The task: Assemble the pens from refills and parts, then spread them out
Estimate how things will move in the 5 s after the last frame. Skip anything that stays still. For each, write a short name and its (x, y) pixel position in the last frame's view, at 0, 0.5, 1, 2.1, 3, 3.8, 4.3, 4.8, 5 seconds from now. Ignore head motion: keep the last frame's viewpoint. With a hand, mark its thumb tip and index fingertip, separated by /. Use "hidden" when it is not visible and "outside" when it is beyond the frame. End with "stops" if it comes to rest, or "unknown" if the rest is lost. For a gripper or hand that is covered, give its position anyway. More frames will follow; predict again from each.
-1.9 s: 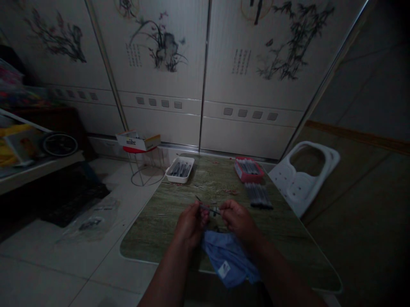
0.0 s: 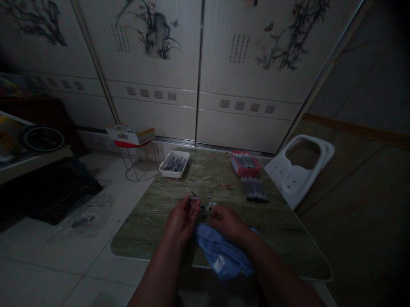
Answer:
clear gel pen: (192, 200) (202, 202) (204, 203) (207, 202) (207, 201) (208, 202) (210, 203) (213, 201) (215, 201)
left hand: (189, 198)/(190, 199) (199, 199)/(199, 201) (200, 199)/(200, 202) (205, 198)/(204, 200) (207, 198)/(206, 200) (207, 198)/(206, 199) (209, 198)/(208, 199) (213, 199)/(212, 199) (216, 201)/(215, 199)
right hand: (214, 221)/(214, 221) (215, 209)/(217, 207) (215, 208)/(216, 208) (219, 200)/(218, 212) (220, 201)/(221, 210) (222, 201)/(222, 212) (220, 202)/(222, 213) (225, 199)/(225, 211) (228, 198)/(225, 208)

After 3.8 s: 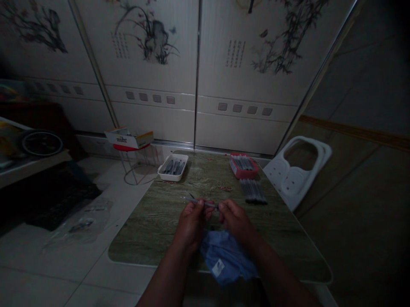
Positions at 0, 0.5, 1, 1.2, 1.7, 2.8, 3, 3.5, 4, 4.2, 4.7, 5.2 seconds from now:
clear gel pen: (206, 205) (208, 205) (211, 204) (213, 204) (233, 197) (238, 196) (235, 197) (231, 199) stops
clear pen cap: hidden hidden hidden hidden (198, 205) (213, 198) stops
left hand: (205, 201)/(204, 202) (207, 201)/(206, 202) (211, 202)/(210, 202) (214, 204)/(213, 202) (192, 198)/(189, 197) (223, 207)/(223, 200) (220, 198)/(213, 194) (214, 198)/(206, 195) stops
right hand: (220, 204)/(220, 215) (218, 205)/(220, 216) (224, 202)/(224, 214) (226, 200)/(223, 211) (250, 196)/(248, 202) (254, 196)/(252, 202) (253, 198)/(251, 204) (249, 199)/(248, 206) stops

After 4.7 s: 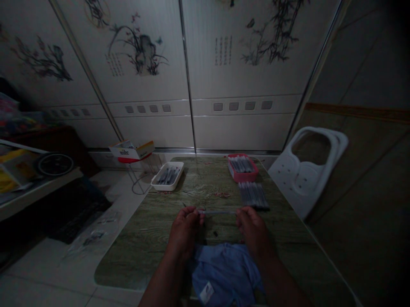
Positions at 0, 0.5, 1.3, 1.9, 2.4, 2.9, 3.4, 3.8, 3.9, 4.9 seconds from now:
clear gel pen: (219, 212) (219, 212) (211, 219) (215, 219) (217, 220) (224, 216) (267, 197) (267, 196) (267, 197) hidden
left hand: (198, 212)/(193, 209) (199, 212)/(194, 209) (200, 208)/(202, 208) (205, 207)/(206, 206) (207, 207)/(206, 205) (216, 207)/(209, 199) (215, 206)/(211, 201) (215, 206)/(211, 201) (214, 205)/(210, 201) (178, 225)/(185, 207)
right hand: (238, 211)/(239, 219) (239, 211)/(238, 219) (221, 226)/(218, 224) (224, 225)/(220, 225) (224, 224)/(221, 225) (237, 225)/(238, 230) (270, 196)/(269, 200) stops

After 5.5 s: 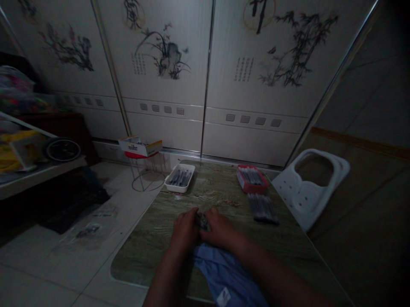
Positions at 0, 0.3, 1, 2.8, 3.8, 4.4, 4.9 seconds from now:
left hand: (192, 226)/(197, 209) (194, 224)/(200, 208) (193, 212)/(189, 208) (180, 205)/(181, 204) (190, 223)/(192, 222) (198, 214)/(199, 214) (185, 214)/(186, 213)
right hand: (200, 234)/(204, 221) (199, 223)/(199, 217) (196, 220)/(198, 218) (195, 183)/(197, 182) (221, 225)/(217, 224) (208, 217)/(205, 216) (214, 238)/(212, 237)

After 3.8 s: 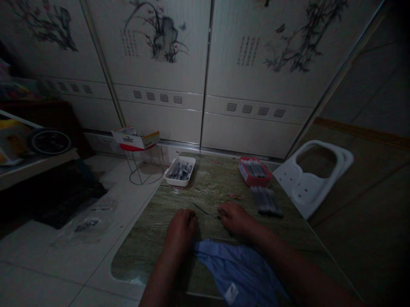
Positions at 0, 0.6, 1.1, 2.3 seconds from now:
thin black pen refill: (201, 209) (201, 209) (201, 209) (182, 211)
left hand: (193, 219)/(196, 217) (202, 209)/(203, 209) (187, 210)/(189, 208) (194, 212)/(192, 208)
right hand: (226, 219)/(221, 219) (214, 213)/(210, 212) (220, 233)/(217, 232) (201, 224)/(204, 229)

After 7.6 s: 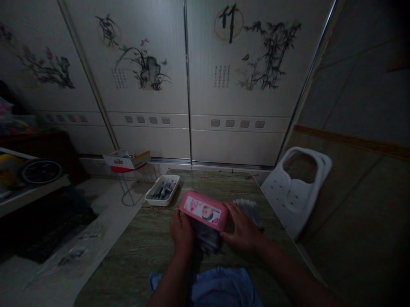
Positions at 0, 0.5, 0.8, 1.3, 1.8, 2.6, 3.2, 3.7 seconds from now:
pink plastic box: (204, 211) (217, 206) (222, 206) (230, 207) (243, 212) (240, 214) (252, 206) (254, 180)
bunch of clear pens: (206, 236) (206, 231) (206, 230) (205, 229) (208, 225) (210, 224) (213, 223) (214, 218)
right hand: (224, 233)/(223, 204) (236, 228)/(236, 201) (239, 228)/(240, 201) (249, 232)/(252, 204) (259, 241)/(267, 215) (255, 247)/(267, 220) (269, 232)/(274, 215) (276, 188)/(272, 189)

